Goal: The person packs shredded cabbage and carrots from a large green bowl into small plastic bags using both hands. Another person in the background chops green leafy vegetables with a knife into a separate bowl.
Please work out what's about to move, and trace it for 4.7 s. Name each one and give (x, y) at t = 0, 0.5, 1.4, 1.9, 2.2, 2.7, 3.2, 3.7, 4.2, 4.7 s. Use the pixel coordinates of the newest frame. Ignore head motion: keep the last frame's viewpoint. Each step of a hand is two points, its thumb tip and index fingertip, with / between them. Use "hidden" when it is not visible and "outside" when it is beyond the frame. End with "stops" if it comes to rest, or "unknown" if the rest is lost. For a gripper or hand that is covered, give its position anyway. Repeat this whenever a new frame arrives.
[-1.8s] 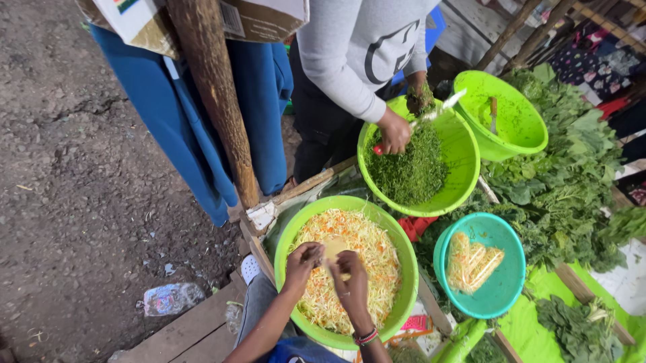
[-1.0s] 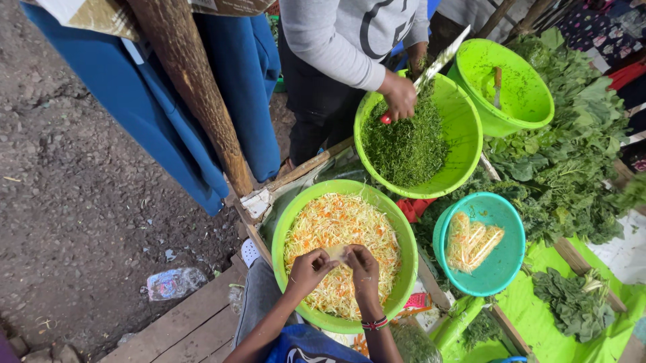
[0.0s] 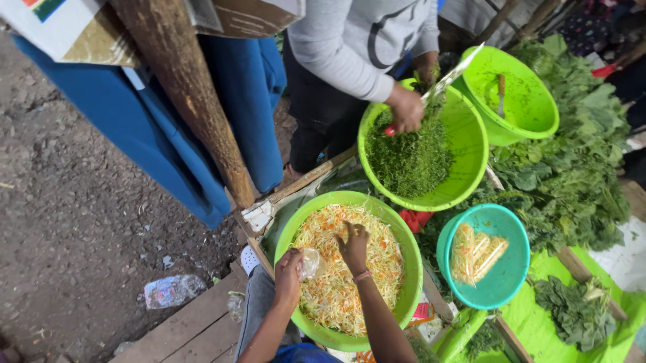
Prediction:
small clear plastic bag: (310, 263) (292, 254) (294, 251) (298, 254) (298, 251) (314, 246) (324, 228) (327, 243) (344, 259) (349, 275)
left hand: (301, 252)/(298, 259) (276, 244)/(277, 246) (267, 242)/(271, 242) (276, 246)/(279, 246) (276, 244)/(279, 242) (293, 239)/(296, 236) (344, 243)/(341, 241) (337, 252)/(340, 243) (346, 257)/(347, 252) (350, 268)/(349, 263)
right hand: (331, 237)/(342, 223) (334, 261)/(336, 252) (310, 260)/(316, 245) (321, 264)/(325, 249) (325, 248)/(336, 235) (325, 257)/(325, 239) (369, 269)/(377, 264) (354, 263)/(364, 253) (351, 266)/(361, 254) (350, 271)/(356, 262)

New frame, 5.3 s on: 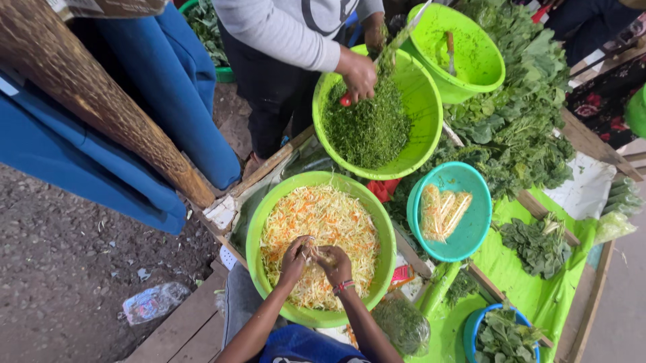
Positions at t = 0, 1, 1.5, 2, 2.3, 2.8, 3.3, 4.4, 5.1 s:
small clear plastic bag: (312, 252) (315, 244) (328, 237) (297, 220) (278, 213) (267, 211) (274, 214) (282, 228) (285, 230)
left hand: (309, 242)/(311, 235) (310, 242)/(316, 236) (324, 238)/(326, 226) (296, 218)/(297, 206) (274, 211)/(276, 203) (259, 208)/(262, 201) (264, 212)/(265, 202) (302, 237)/(306, 232) (304, 241)/(303, 228)
right hand: (316, 259)/(320, 248) (322, 247)/(326, 237) (335, 235)/(338, 230) (324, 233)/(329, 224) (277, 259)/(274, 250) (273, 236)/(271, 217) (307, 241)/(313, 223) (314, 239)/(326, 228) (312, 239)/(320, 226)

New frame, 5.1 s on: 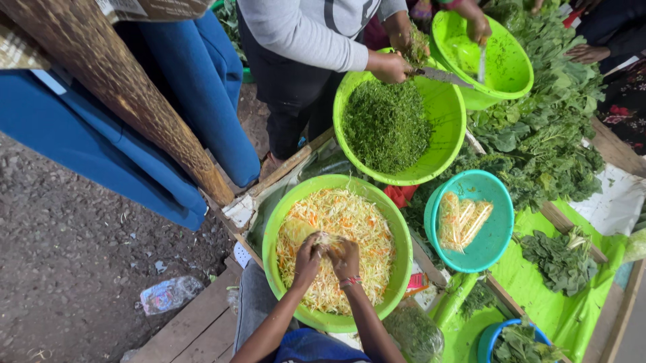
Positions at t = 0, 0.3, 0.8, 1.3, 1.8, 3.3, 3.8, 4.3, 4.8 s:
small clear plastic bag: (303, 234) (303, 236) (302, 233) (315, 235) (328, 228) (311, 226) (308, 225) stops
left hand: (322, 246)/(321, 233) (319, 250)/(324, 238) (321, 251)/(323, 240) (305, 237)/(306, 225) (314, 222)/(314, 215) (300, 219)/(300, 217) (319, 223)/(318, 217) (330, 235)/(329, 232) (333, 241)/(332, 236)
right hand: (330, 245)/(338, 232) (329, 254)/(350, 230) (328, 264)/(336, 238) (327, 236)/(331, 227) (344, 225)/(343, 222) (335, 230)/(342, 225) (333, 245)/(337, 237) (338, 250)/(339, 242) (336, 252)/(337, 241)

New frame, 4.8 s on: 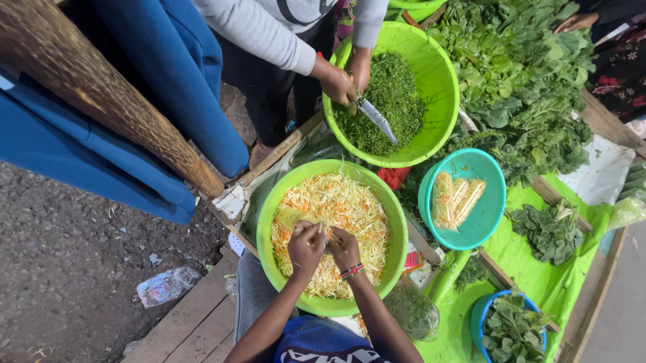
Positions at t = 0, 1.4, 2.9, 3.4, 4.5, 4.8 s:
small clear plastic bag: (296, 220) (317, 228) (329, 228) (325, 237) (335, 240) (341, 239)
left hand: (323, 230)/(322, 225) (309, 222)/(310, 216) (314, 221)/(311, 220) (312, 225)/(309, 220) (323, 224)/(320, 222) (319, 268)/(327, 262)
right hand: (328, 240)/(328, 229) (341, 229)/(318, 217) (344, 242)/(345, 231) (334, 254)/(332, 246) (342, 232)/(347, 233) (358, 225)/(358, 226)

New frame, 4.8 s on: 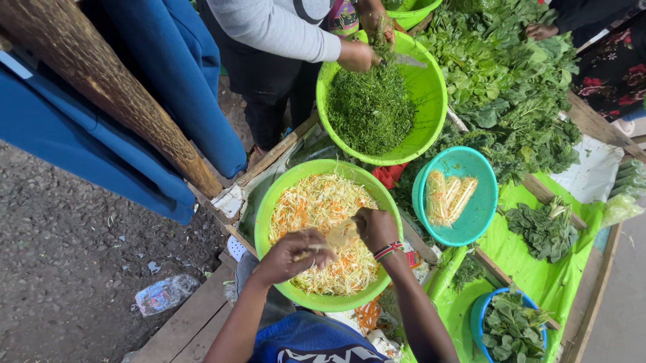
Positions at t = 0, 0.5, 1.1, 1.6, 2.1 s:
small clear plastic bag: (341, 233) (343, 222) (344, 220) (349, 225) (343, 218)
left hand: (321, 258)/(329, 252) (337, 230)/(324, 207) (322, 264)/(325, 254) (343, 235)/(332, 213) (327, 219)/(326, 227)

